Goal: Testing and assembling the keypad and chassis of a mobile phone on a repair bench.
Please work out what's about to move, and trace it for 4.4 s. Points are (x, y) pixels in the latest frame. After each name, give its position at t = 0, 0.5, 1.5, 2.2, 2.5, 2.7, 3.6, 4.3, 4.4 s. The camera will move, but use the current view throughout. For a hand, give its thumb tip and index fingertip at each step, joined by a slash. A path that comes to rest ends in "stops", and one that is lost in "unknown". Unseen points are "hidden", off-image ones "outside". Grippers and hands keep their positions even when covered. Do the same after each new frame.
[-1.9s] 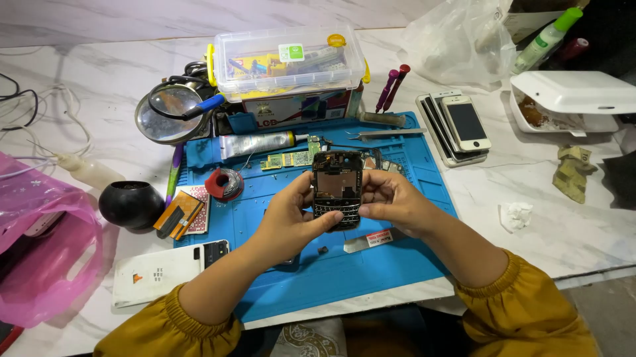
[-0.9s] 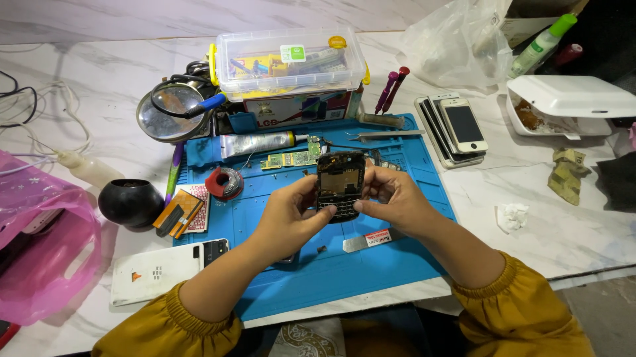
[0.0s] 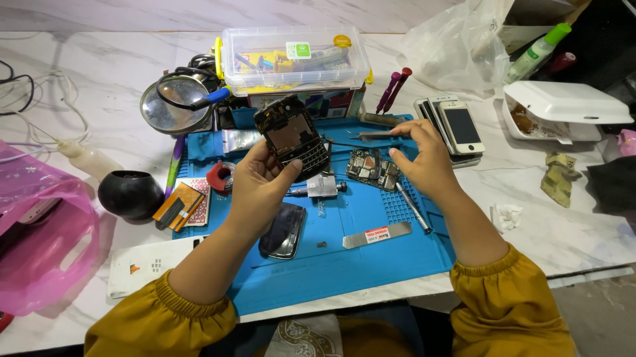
black phone chassis with keypad: (292, 138) (286, 134) (294, 137) (284, 131) (275, 135) (285, 140) (333, 182) stops
black phone front bezel: (336, 152) (339, 157) (373, 183) (340, 271) stops
small LCD screen with silver back: (322, 185) (322, 185) (322, 185) (322, 185) (322, 185) (320, 185) (345, 168) (346, 168) (347, 160)
left hand: (303, 156)/(297, 133) (297, 153)/(286, 130) (304, 159)/(295, 134) (294, 151)/(283, 130) (286, 153)/(273, 131) (295, 160)/(285, 137) (329, 202)/(335, 167) stops
right hand: (394, 151)/(392, 134) (365, 180)/(365, 168) (377, 159)/(362, 169) (329, 255)/(332, 236) (336, 199)/(331, 179) (326, 198)/(322, 177) (355, 162)/(358, 147) (357, 159)/(355, 140) (358, 159)/(354, 130)

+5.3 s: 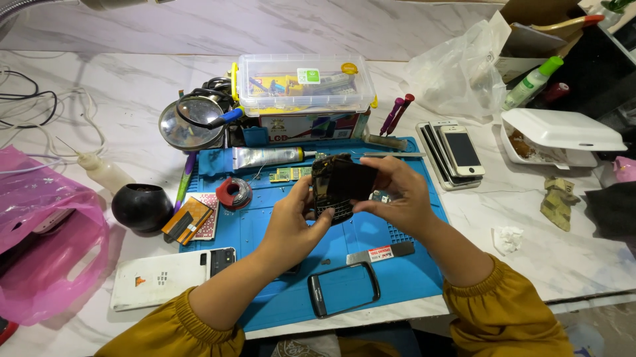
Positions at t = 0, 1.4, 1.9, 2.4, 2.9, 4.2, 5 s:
black phone chassis with keypad: (333, 189) (338, 195) (337, 194) (339, 197) (340, 200) stops
small LCD screen with silver back: (351, 181) (342, 194) (342, 187) (343, 187) (345, 189) stops
left hand: (331, 210)/(330, 179) (334, 217)/(336, 183) (333, 213)/(334, 180) (336, 217)/(340, 183) (336, 218)/(341, 182) (337, 220)/(342, 187) (338, 222)/(343, 188)
right hand: (354, 206)/(366, 156) (344, 206)/(352, 166) (343, 197)/(350, 157) (342, 199)/(347, 163) (348, 198)/(351, 172) (359, 192)/(361, 178) (349, 192)/(355, 178)

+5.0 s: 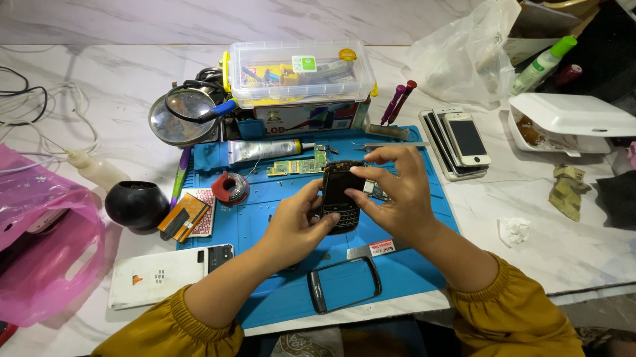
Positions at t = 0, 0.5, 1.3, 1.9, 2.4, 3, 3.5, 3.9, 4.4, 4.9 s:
left hand: (336, 216)/(341, 181) (329, 207)/(334, 181) (327, 205)/(337, 189) (333, 206)/(341, 194) (332, 208)/(339, 193) (334, 209)/(340, 194) (335, 211)/(342, 195) (334, 209)/(341, 194) stops
right hand: (347, 185)/(354, 171) (350, 187)/(353, 175) (349, 199)/(349, 198) (355, 196)/(353, 193) (354, 194)/(345, 190) (353, 196)/(351, 190) (352, 199)/(349, 194) (354, 197)/(354, 192) (350, 198)/(357, 195) (350, 199)/(349, 196)

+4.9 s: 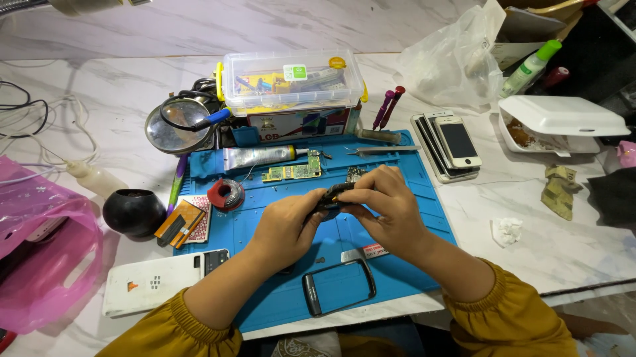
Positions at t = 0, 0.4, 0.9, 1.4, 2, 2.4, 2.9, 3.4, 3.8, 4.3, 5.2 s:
black phone chassis with keypad: (334, 199) (337, 202) (339, 211) (340, 218) (339, 216) (337, 217) (337, 217) (337, 215) (336, 215) (335, 216) (302, 179)
small LCD screen with silver back: hidden (342, 199) (343, 204) (342, 209) (341, 206) (339, 206) (340, 206) (339, 205) (338, 205) (337, 206) (301, 168)
left hand: (323, 210)/(331, 195) (327, 213)/(331, 195) (330, 219)/(338, 197) (335, 233)/(345, 202) (332, 229)/(343, 198) (337, 249)/(341, 202) (333, 248)/(340, 200) (332, 239)/(339, 201) (332, 237)/(339, 199) (331, 218)/(336, 202) (294, 178)/(298, 168)
right hand: (342, 202)/(340, 198) (339, 198)/(342, 178) (339, 198)/(342, 184) (338, 200)/(339, 184) (336, 195)/(342, 182) (335, 194)/(342, 187) (335, 195)/(344, 187) (334, 195)/(341, 187) (334, 197)/(341, 190) (334, 196)/(342, 186) (312, 263)/(325, 255)

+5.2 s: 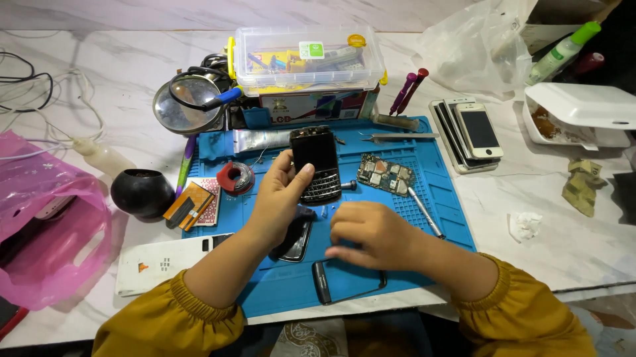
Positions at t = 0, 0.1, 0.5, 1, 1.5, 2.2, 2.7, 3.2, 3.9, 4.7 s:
black phone chassis with keypad: (316, 166) (326, 175) (343, 197) (345, 193) (353, 197) (323, 178) (317, 176) (313, 166) (324, 169) (342, 178)
black phone front bezel: (349, 278) (349, 278) (349, 278) (349, 278) (349, 278) (349, 278) (349, 278) (346, 280) (363, 172) (341, 176)
small LCD screen with silver back: (315, 154) (326, 163) (348, 189) hidden hidden (323, 165) (316, 161) (310, 152) (318, 158) (338, 173)
left hand: (307, 165)/(312, 154) (322, 175)/(326, 162) (341, 202)/(346, 186) (340, 205)/(345, 188) (345, 209)/(350, 190) (315, 173)/(323, 165) (297, 162)/(311, 162) (286, 157)/(304, 157) (307, 176)/(319, 160) (319, 189)/(343, 175)
right hand: (325, 253)/(338, 245) (342, 212)/(349, 208) (354, 186)/(352, 175) (355, 196)/(363, 195) (357, 197)/(363, 172) (345, 225)/(346, 224) (334, 267)/(333, 256) (361, 306)/(341, 267) (351, 201)/(366, 160) (331, 188)/(347, 160)

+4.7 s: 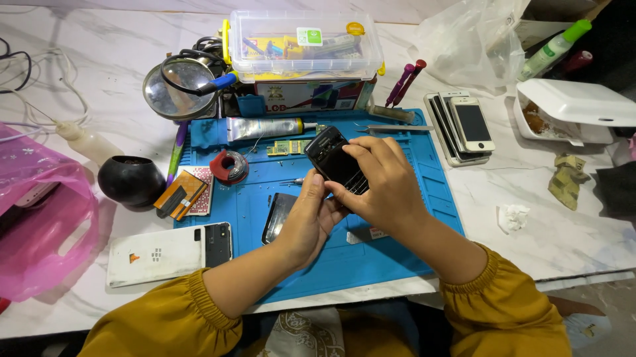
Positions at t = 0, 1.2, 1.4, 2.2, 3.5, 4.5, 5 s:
black phone chassis with keypad: (339, 167) (333, 166) (324, 159) (329, 159) (331, 160) (333, 172) (333, 171)
black phone front bezel: (338, 165) (332, 165) (323, 158) (328, 158) (330, 159) (333, 172) (334, 171)
small LCD screen with silver back: (335, 162) (326, 156) (317, 150) (321, 151) (319, 155) (322, 169) (323, 168)
left hand: (316, 178)/(340, 165) (320, 171)/(328, 154) (311, 167)/(318, 148) (317, 176)/(320, 153) (336, 179)/(328, 161) (322, 165)/(325, 159) (316, 161)/(324, 156)
right hand: (328, 176)/(345, 148) (347, 175)/(357, 154) (354, 166)/(363, 196) (356, 171)/(353, 189) (351, 187)/(355, 201) (363, 188)/(348, 192) (361, 185)/(346, 189)

